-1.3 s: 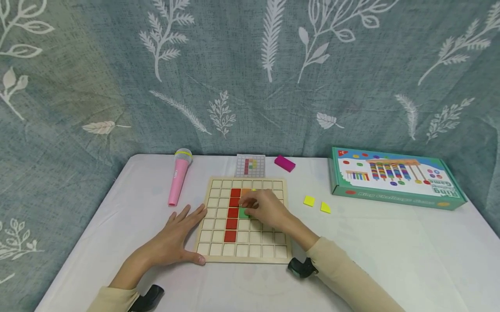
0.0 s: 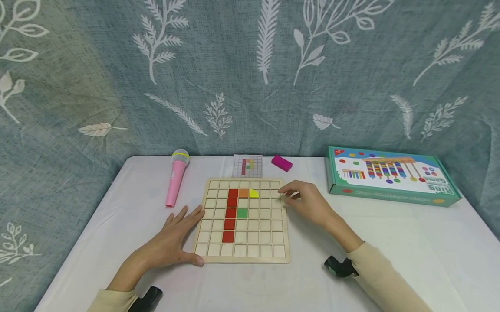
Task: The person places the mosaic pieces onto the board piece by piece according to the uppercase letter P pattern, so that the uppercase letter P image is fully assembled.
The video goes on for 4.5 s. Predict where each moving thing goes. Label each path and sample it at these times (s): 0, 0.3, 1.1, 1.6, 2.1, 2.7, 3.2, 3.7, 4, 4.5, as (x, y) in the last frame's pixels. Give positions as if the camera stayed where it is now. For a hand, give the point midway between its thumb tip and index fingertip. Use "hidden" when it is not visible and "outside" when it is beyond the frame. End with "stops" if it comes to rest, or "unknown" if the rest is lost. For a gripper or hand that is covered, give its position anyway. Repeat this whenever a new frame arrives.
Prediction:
yellow quarter-circle tile: hidden hidden (322, 205) (321, 205) (320, 211) (303, 201) (283, 202) (260, 210) (254, 213) (252, 213)
right hand: (271, 195) (289, 192) (307, 203) (303, 204) (299, 203) (284, 201) (266, 200) (247, 204) (241, 206) (239, 207)

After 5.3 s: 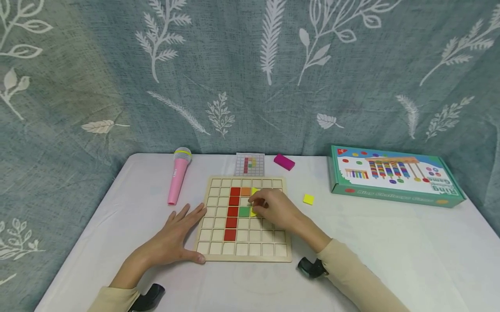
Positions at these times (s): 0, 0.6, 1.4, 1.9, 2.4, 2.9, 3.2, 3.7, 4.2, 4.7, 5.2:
yellow square tile: (309, 199) (308, 199) (308, 198) (308, 197) (300, 199) (291, 200) (283, 198) (266, 198) (255, 201) (255, 202) hidden
right hand: (242, 204) (267, 192) (294, 193) (293, 193) (285, 193) (274, 192) (267, 190) (250, 191) (241, 193) (242, 195) unknown

